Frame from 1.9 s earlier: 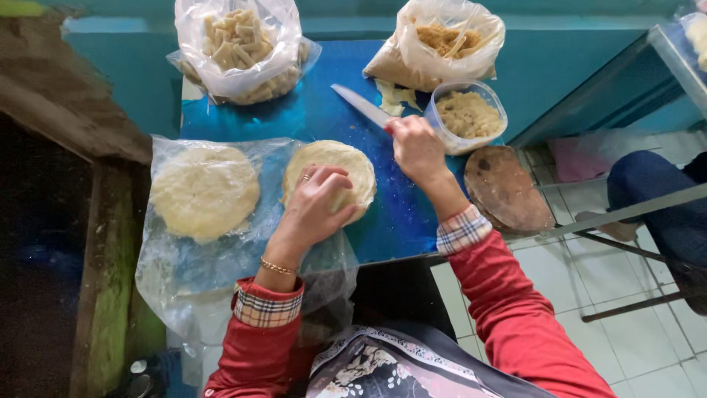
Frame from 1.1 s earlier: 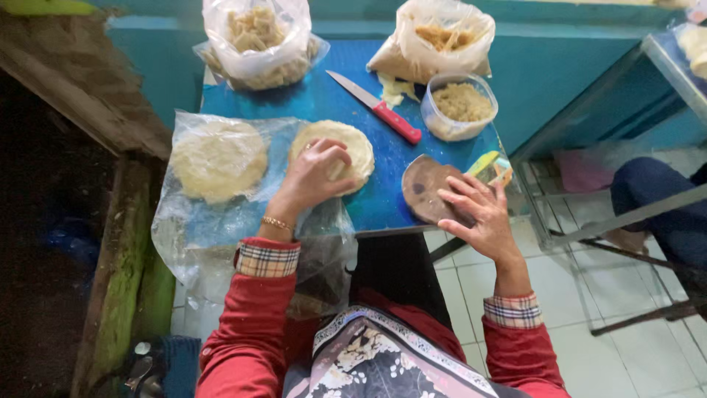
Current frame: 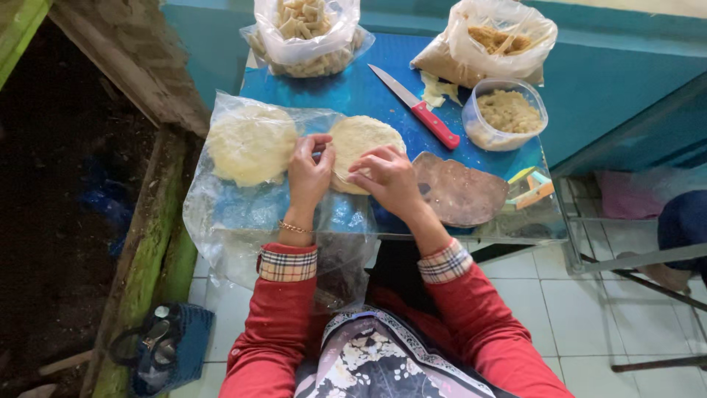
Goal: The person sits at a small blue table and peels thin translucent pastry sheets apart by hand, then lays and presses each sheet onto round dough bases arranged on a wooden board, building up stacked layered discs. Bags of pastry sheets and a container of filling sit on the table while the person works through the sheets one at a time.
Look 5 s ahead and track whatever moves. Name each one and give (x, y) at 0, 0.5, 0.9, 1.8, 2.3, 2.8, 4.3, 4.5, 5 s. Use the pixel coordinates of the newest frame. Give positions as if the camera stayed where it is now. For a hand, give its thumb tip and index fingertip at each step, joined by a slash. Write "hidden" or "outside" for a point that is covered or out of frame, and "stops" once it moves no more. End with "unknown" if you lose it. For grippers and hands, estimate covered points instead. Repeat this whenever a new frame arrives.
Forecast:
thin whitish pastry sheet: (365, 150) (365, 150) (357, 126) (353, 123) (361, 128) (365, 130) (389, 144) (401, 150) (418, 161)
left hand: (329, 146)/(328, 139) (320, 127)/(321, 122) (337, 124)/(329, 107) (335, 117)/(328, 100) (333, 133)/(323, 106) (337, 133)/(331, 115) (338, 149)/(332, 133) (338, 151)/(333, 135) (352, 159)/(346, 145)
right hand: (350, 179)/(357, 170) (340, 153)/(345, 151) (341, 128)/(348, 126) (337, 122)/(344, 117) (376, 109)/(379, 109) (348, 103)/(368, 103) (401, 118)/(409, 110) (421, 121)/(428, 115) (451, 130)/(457, 127)

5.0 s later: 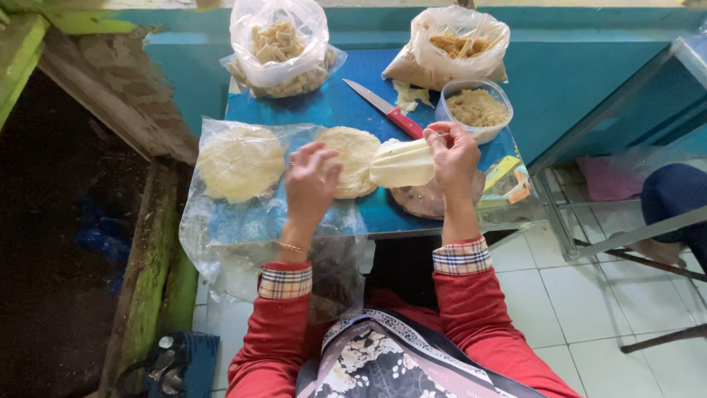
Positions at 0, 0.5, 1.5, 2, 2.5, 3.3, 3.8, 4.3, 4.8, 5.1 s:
thin whitish pastry sheet: (402, 164) (441, 186) (437, 199) (437, 199) (438, 173) stops
thin yellowish pastry sheet: (348, 160) (348, 160) (348, 160) (348, 160) (348, 160) (344, 157) (336, 144) (337, 133) (364, 113) (397, 104)
left hand: (341, 166)/(335, 154) (396, 180)/(394, 165) (421, 174)/(418, 173) (403, 175)/(405, 159) (348, 199)/(345, 184) (348, 176)/(328, 142) (349, 167)/(304, 127) (349, 162)/(334, 133) (348, 158)/(330, 134) (346, 157)/(328, 133)
right hand: (427, 131)/(433, 128) (452, 148)/(454, 143) (448, 170)/(450, 160) (455, 169)/(459, 159) (394, 193)/(393, 184) (363, 162)/(367, 160) (338, 145)/(345, 144) (329, 141)/(341, 126) (379, 107)/(380, 107) (417, 90)/(419, 91)

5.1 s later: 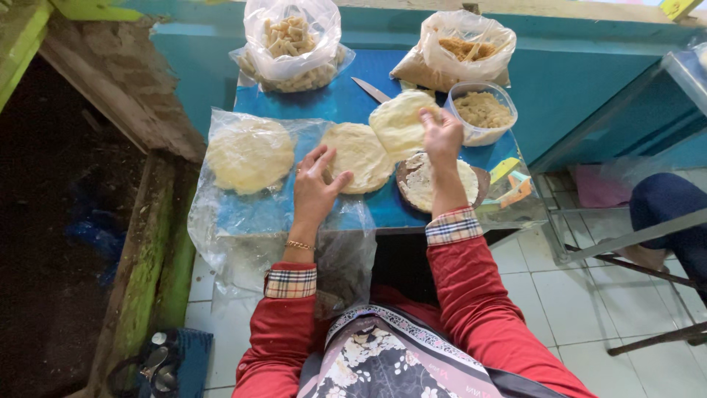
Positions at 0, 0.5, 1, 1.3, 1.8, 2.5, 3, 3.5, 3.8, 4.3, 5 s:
thin yellowish pastry sheet: (402, 124) (405, 177) (404, 214) (400, 218) (395, 220) (395, 232) (418, 235) (408, 281) (394, 251) (394, 254) (398, 269)
left hand: (350, 175)/(332, 150) (383, 191)/(385, 167) (375, 206)/(405, 205) (374, 209)/(407, 205) (367, 213)/(402, 214) (380, 227)/(405, 229) (404, 271)/(409, 233) (400, 271)/(409, 270) (391, 258)/(399, 258) (402, 271)/(400, 256) (391, 272)/(389, 266)
right hand: (422, 109)/(423, 110) (429, 159)/(413, 156) (394, 224)/(389, 212) (395, 241)/(402, 231) (412, 240)/(403, 237) (411, 234)/(405, 234) (445, 207)/(439, 204) (426, 227)/(420, 221) (413, 277)/(418, 264) (409, 265)/(411, 258) (410, 265)/(408, 257)

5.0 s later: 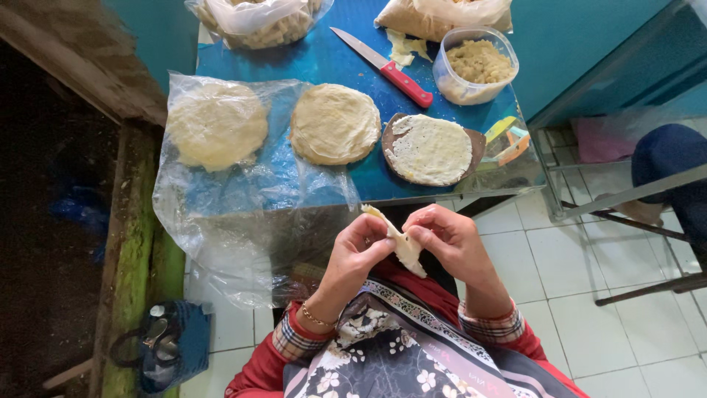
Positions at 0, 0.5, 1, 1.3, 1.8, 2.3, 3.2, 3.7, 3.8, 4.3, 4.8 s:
thin yellowish pastry sheet: (400, 242) (394, 242) (393, 240) (391, 240) (385, 243) (387, 238) (390, 232) (382, 244) (384, 247) (388, 240) (384, 238)
left hand: (392, 241)/(389, 236) (385, 237)/(384, 231) (392, 241)/(392, 233) (393, 241)/(390, 234) (389, 236)/(385, 228) (392, 241)/(390, 236) (386, 242)/(384, 235) (379, 236)/(376, 226) (386, 237)/(378, 221) (383, 234)/(383, 232) (376, 236)/(378, 233)
right hand: (411, 234)/(409, 226) (406, 248)/(408, 246) (401, 240)/(404, 227) (406, 237)/(405, 230) (404, 235)/(401, 232) (392, 242)/(400, 230) (401, 236)/(401, 231) (402, 227)/(401, 216) (399, 232)/(398, 218) (393, 240)/(395, 224) (405, 229)/(406, 216)

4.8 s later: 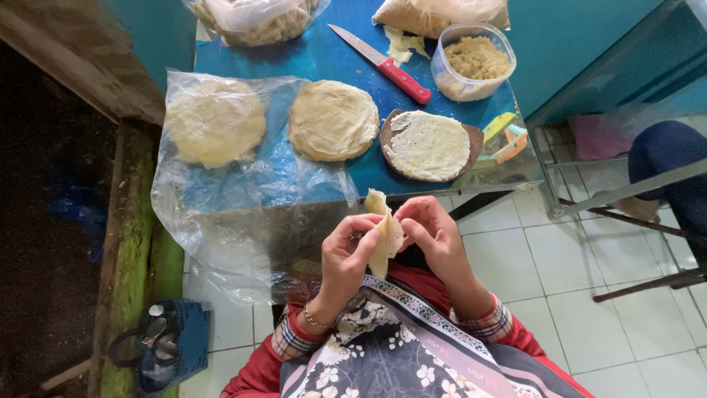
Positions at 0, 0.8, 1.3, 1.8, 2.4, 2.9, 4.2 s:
thin yellowish pastry sheet: (383, 234) (388, 240) (392, 239) (385, 233) (394, 245) (391, 230) (383, 245)
left hand: (375, 232)/(378, 230) (381, 227)/(382, 222) (377, 232)/(380, 225) (371, 223)/(377, 218) (394, 241)/(392, 228) (376, 231)/(380, 226) (369, 230)/(373, 222)

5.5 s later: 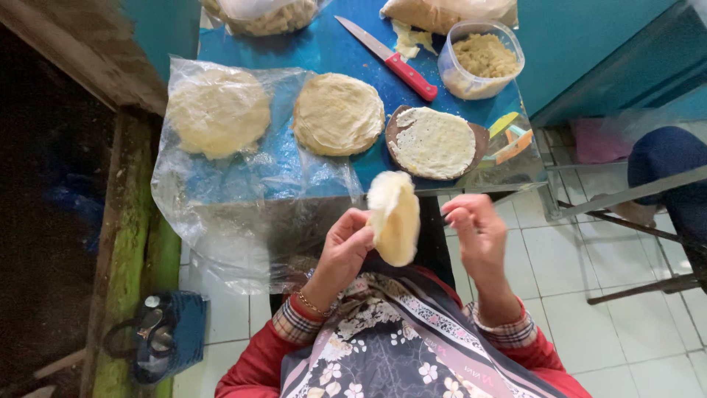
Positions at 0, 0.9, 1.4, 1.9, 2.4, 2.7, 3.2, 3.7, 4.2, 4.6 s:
thin yellowish pastry sheet: (394, 218) (383, 245) (391, 235) (389, 230) (378, 229) (369, 217) (392, 233) (410, 252) (399, 235) (395, 242)
left hand: (369, 231)/(374, 227) (378, 231)/(380, 229) (384, 237)/(379, 229) (384, 244)/(377, 236) (376, 220)/(378, 211) (371, 228)/(369, 216) (400, 257)/(389, 249) (393, 223)/(399, 220) (394, 225)/(387, 219) (392, 230)/(386, 220)
right hand: (455, 209)/(448, 205) (391, 251)/(397, 243) (409, 228)/(406, 233) (400, 222)/(403, 221) (396, 241)/(404, 237) (410, 222)/(392, 222) (408, 206)/(403, 205) (420, 243)/(426, 235) (403, 227)/(411, 214) (404, 230)/(401, 224)

